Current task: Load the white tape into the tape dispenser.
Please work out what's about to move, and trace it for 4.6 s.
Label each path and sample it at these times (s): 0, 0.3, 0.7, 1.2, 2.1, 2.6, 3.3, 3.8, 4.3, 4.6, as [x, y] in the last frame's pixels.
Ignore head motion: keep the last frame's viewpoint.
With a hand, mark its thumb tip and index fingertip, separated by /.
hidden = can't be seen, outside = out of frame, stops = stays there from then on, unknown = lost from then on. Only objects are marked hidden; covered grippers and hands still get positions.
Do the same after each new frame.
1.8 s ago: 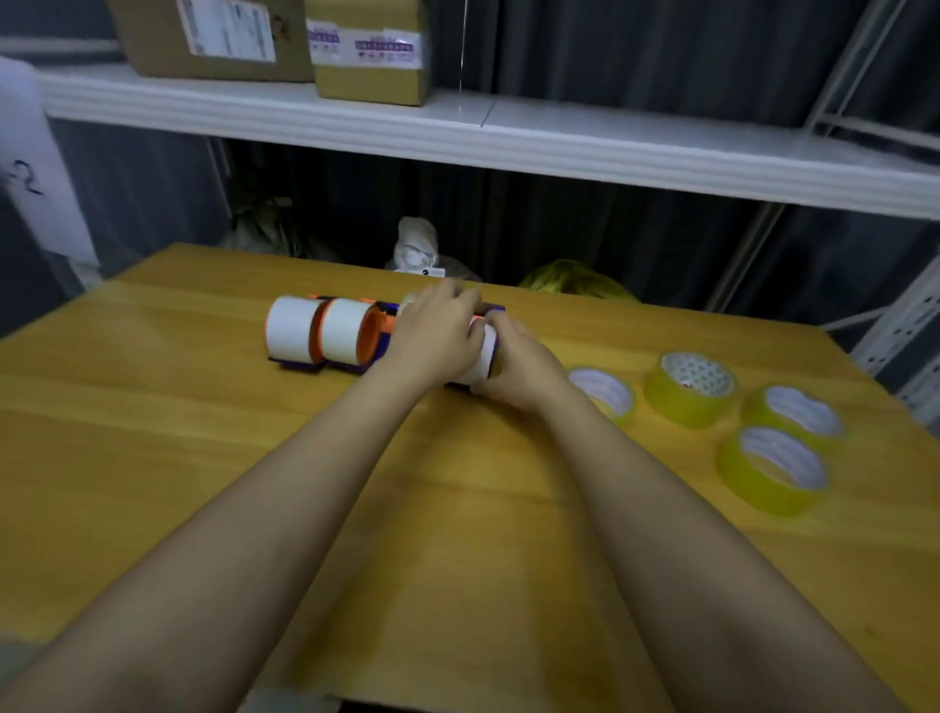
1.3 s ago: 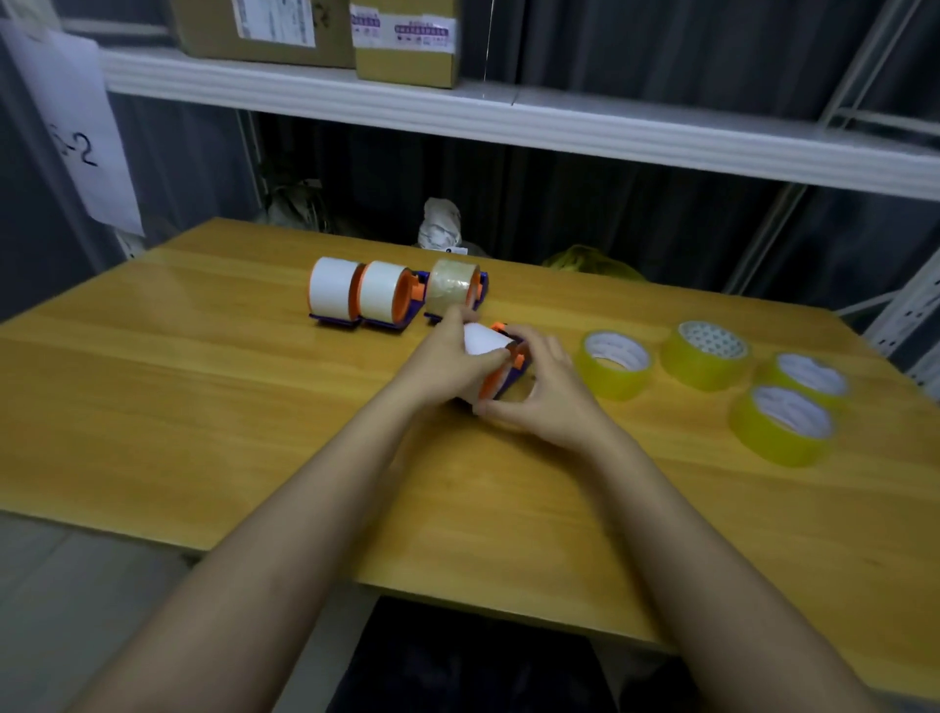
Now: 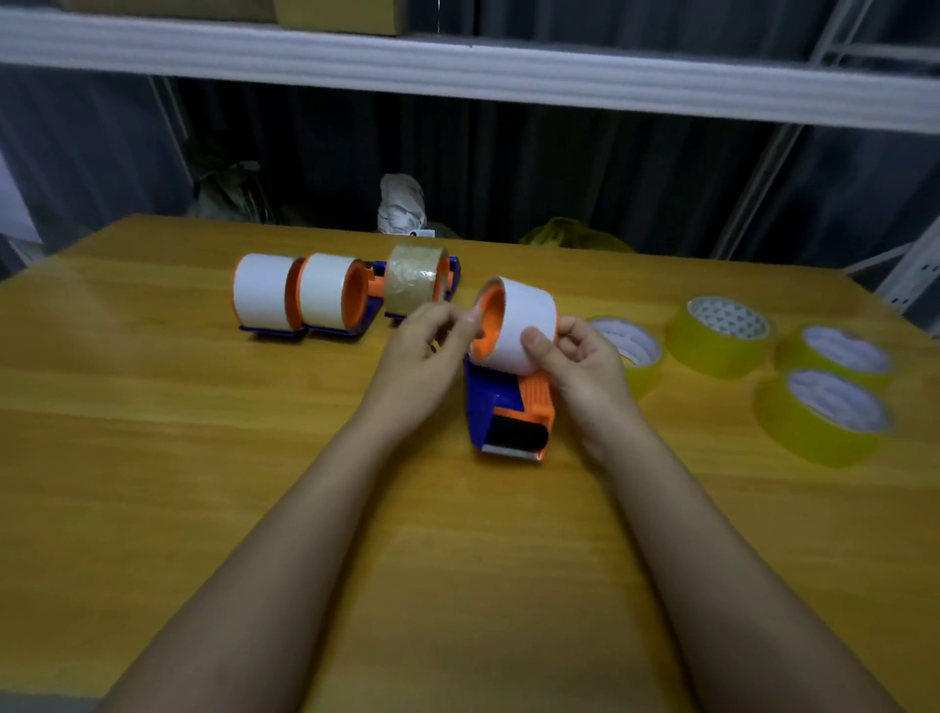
orange and blue tape dispenser: [510, 385] [511, 391] [527, 403] [541, 397] [524, 395] [510, 385] [511, 382] [506, 380] [502, 370] [516, 389]
white tape roll: [514, 326] [525, 332] [514, 344] [519, 339] [506, 334] [487, 335] [489, 334] [485, 332] [483, 334] [504, 365]
left hand: [477, 312]/[483, 333] [496, 343]/[500, 335] [499, 365]/[507, 365] [513, 362]/[526, 354] [492, 311]/[465, 266] [455, 303]/[467, 286] [458, 306]/[465, 286] [451, 309]/[459, 297] [450, 307]/[449, 304] [488, 341]/[472, 332]
right hand: [521, 333]/[529, 330] [530, 336]/[527, 319] [532, 343]/[515, 323] [547, 336]/[523, 317] [549, 326]/[527, 308] [514, 365]/[523, 305] [512, 360]/[523, 305] [509, 361]/[521, 311] [508, 355]/[520, 301] [528, 368]/[536, 328]

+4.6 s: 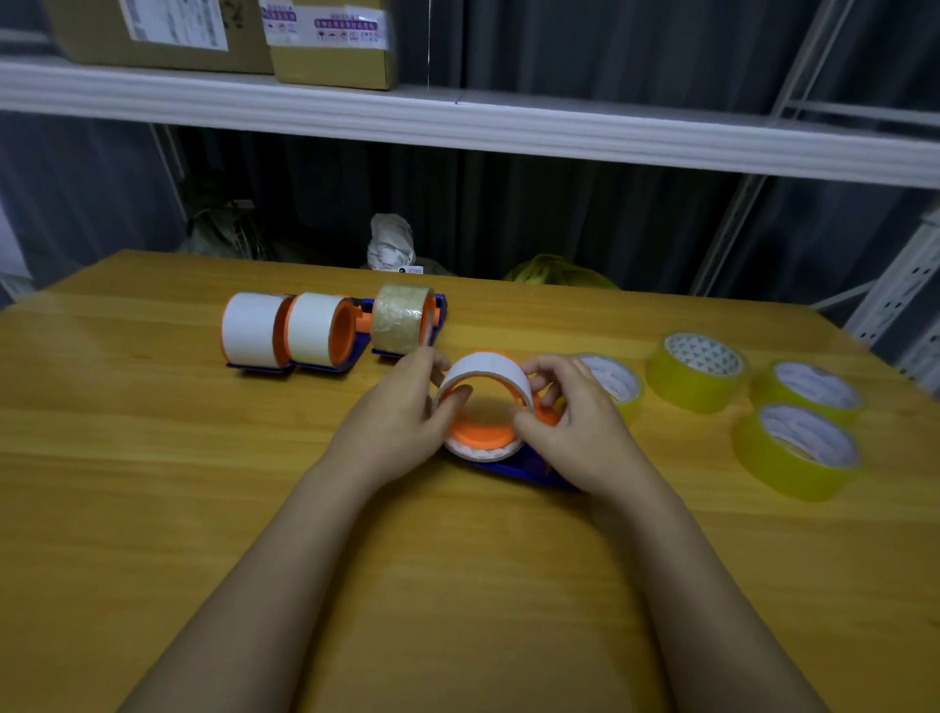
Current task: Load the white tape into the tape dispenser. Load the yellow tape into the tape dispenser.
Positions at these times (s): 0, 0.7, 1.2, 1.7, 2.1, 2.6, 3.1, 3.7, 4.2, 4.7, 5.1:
orange and blue tape dispenser: [496, 431] [483, 422] [479, 393] [480, 380] [481, 401] [516, 407] [514, 420] [467, 389] [458, 378] [473, 385] [468, 387]
white tape roll: [485, 406] [475, 414] [475, 403] [484, 423] [533, 386] [642, 377] [663, 401] [668, 409] stops
yellow tape roll: [607, 388] [607, 388] [607, 388] [607, 388] [607, 388] [607, 388] [607, 388] [573, 373] [507, 365] [508, 391] [505, 393]
left hand: [469, 383]/[454, 373] [443, 390]/[427, 410] [440, 389]/[443, 360] [443, 342]/[448, 343] [455, 362]/[446, 336] [495, 349]/[479, 321] [513, 357]/[486, 369] [465, 300]/[449, 316] [448, 306]/[450, 330] [453, 341]/[470, 351] [446, 349]/[466, 348]
right hand: [508, 409]/[515, 369] [504, 404]/[521, 405] [504, 402]/[509, 362] [519, 404]/[507, 366] [568, 376]/[547, 347] [679, 371]/[661, 385] [623, 411]/[660, 367] [566, 370]/[573, 353] [514, 328]/[508, 352] [496, 364]/[510, 320] [475, 395]/[514, 327]

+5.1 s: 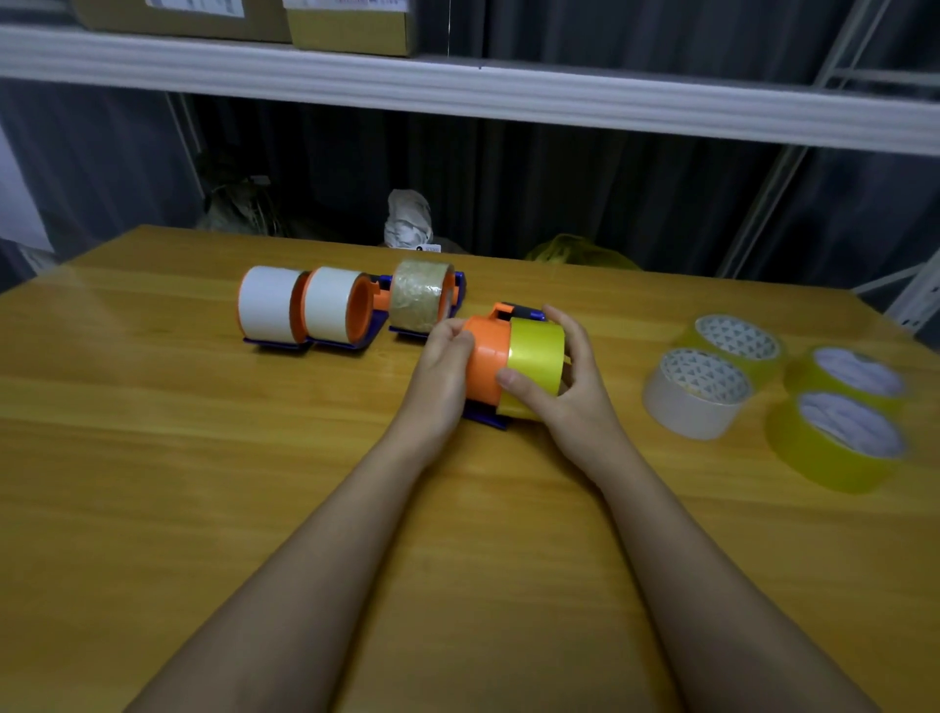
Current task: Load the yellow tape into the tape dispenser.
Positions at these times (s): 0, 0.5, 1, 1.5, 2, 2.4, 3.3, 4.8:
orange and blue tape dispenser: [491, 365] [495, 367] [493, 373] [510, 360] [506, 365] [508, 334] [495, 377] [482, 345]
yellow tape roll: [533, 369] [528, 368] [537, 375] [533, 372] [522, 369] [530, 366] [494, 369] [508, 378]
left hand: [467, 325]/[489, 324] [479, 325]/[493, 323] [482, 303]/[498, 303] [499, 327]/[522, 335] [489, 305]/[495, 307] [517, 327]/[544, 320] [479, 357]/[511, 346] [522, 372]/[536, 353]
right hand: [498, 372]/[539, 304] [496, 367]/[541, 307] [501, 359]/[534, 318] [528, 341]/[536, 318] [510, 346]/[526, 311] [520, 323]/[538, 293] [489, 373]/[512, 320] [526, 355]/[518, 345]

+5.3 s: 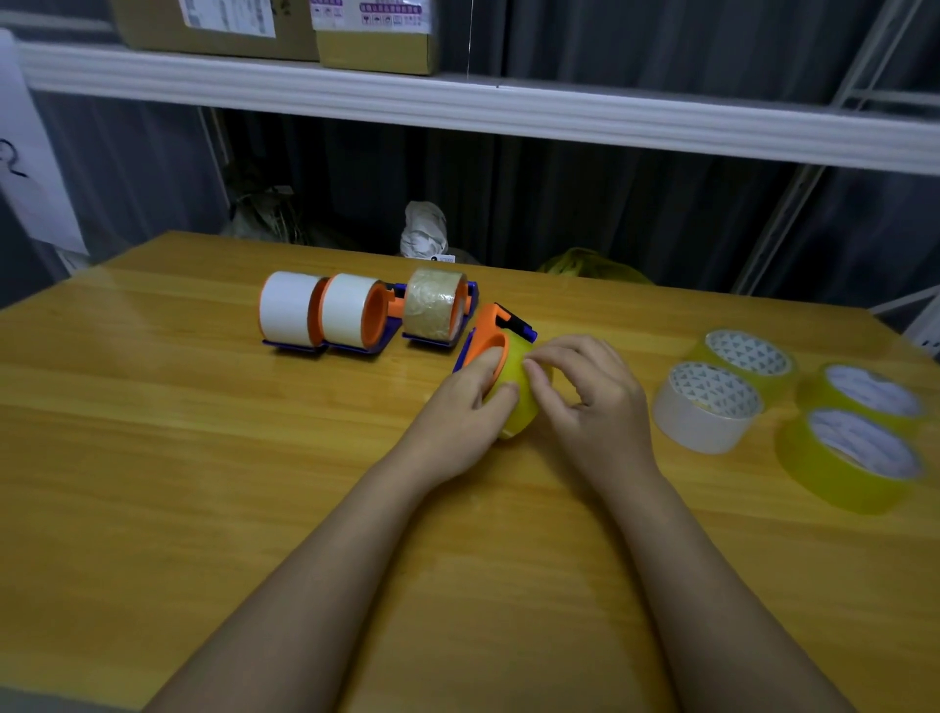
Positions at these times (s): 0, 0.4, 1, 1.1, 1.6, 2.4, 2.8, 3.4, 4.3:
orange and blue tape dispenser: [492, 356] [490, 357] [491, 355] [489, 355] [496, 360] [510, 384] [512, 381] [523, 382] [521, 376]
yellow tape roll: [513, 385] [512, 386] [521, 386] [520, 385] [517, 390] [499, 401] [502, 402] [509, 402] [498, 383]
left hand: [524, 377]/[528, 372] [523, 375]/[534, 363] [534, 376]/[545, 366] [531, 372]/[543, 357] [531, 365]/[521, 387] [516, 358]/[466, 404] [518, 360]/[478, 405] [529, 357]/[474, 413] [486, 347]/[496, 368]
right hand: [534, 360]/[530, 355] [522, 362]/[525, 358] [556, 347]/[543, 355] [550, 351]/[541, 352] [547, 358]/[543, 362] [552, 360]/[537, 366] [537, 354]/[536, 364] [567, 350]/[563, 363] [568, 355]/[559, 372]

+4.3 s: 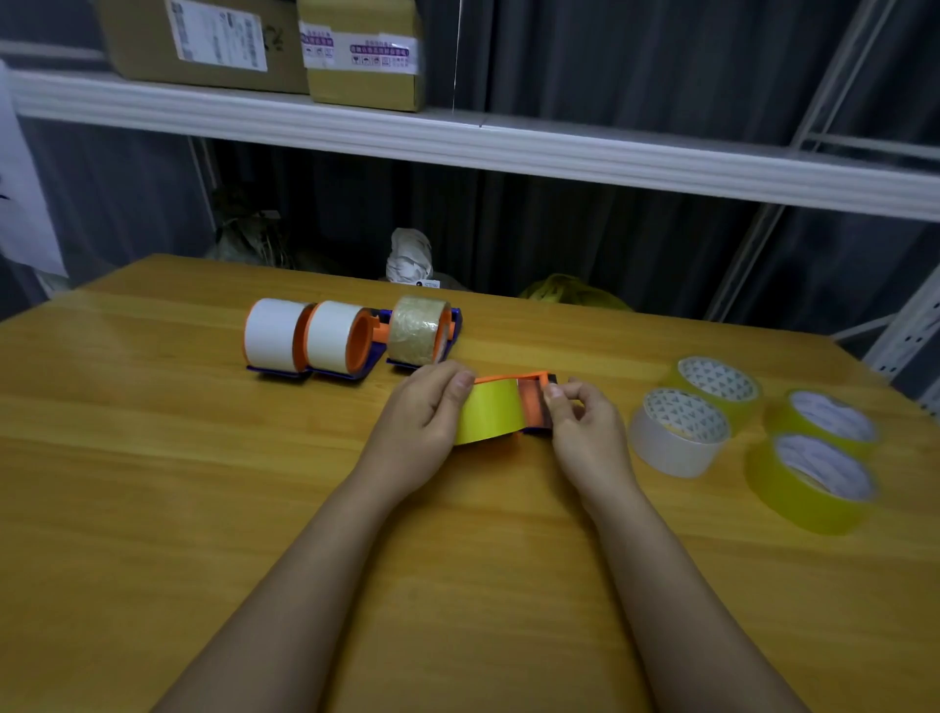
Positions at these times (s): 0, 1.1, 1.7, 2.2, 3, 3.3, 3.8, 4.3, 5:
orange and blue tape dispenser: [502, 403] [512, 400] [487, 391] [499, 401] [501, 416] [499, 413] [497, 407] stops
yellow tape roll: [480, 410] [486, 410] [455, 394] [464, 408] [457, 409] stops
left hand: [468, 375]/[478, 395] [493, 382]/[470, 408] [458, 361]/[453, 379] [466, 369]/[457, 398] [442, 345]/[425, 397] [442, 343]/[433, 393] [450, 352]/[445, 395] [426, 351]/[448, 362] [461, 367]/[466, 366]
right hand: [548, 382]/[540, 398] [587, 373]/[577, 384] [574, 375]/[566, 385] [580, 377]/[571, 387] [584, 363]/[577, 367] [582, 365]/[574, 371] [579, 374]/[565, 383] stops

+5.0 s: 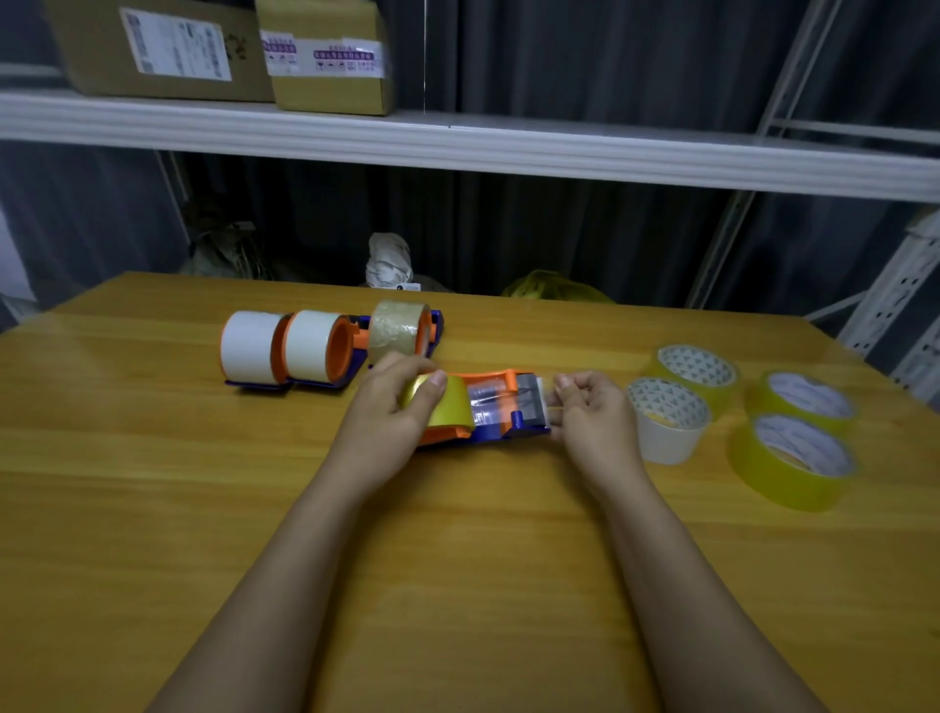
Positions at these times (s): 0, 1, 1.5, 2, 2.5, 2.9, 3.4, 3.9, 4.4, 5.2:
orange and blue tape dispenser: [473, 407] [463, 399] [473, 391] [477, 395] [473, 389] [473, 394] [451, 371] [453, 376] stops
yellow tape roll: [435, 407] [423, 399] [429, 396] [435, 399] [430, 399] [431, 404] [412, 390] stops
left hand: [440, 369]/[446, 367] [426, 369]/[433, 368] [423, 364]/[433, 376] [427, 367]/[443, 367] [417, 350]/[425, 378] [418, 350]/[427, 380] [396, 340]/[407, 361] [411, 343]/[413, 363] [417, 351]/[411, 367] [426, 355]/[415, 373]
right hand: [559, 371]/[551, 382] [564, 368]/[552, 374] [554, 366]/[541, 367] [582, 357]/[567, 361] [550, 359]/[535, 364] [523, 382]/[518, 367] [589, 334]/[586, 320] [533, 353]/[533, 335] [530, 352]/[518, 367] [549, 358]/[559, 343]

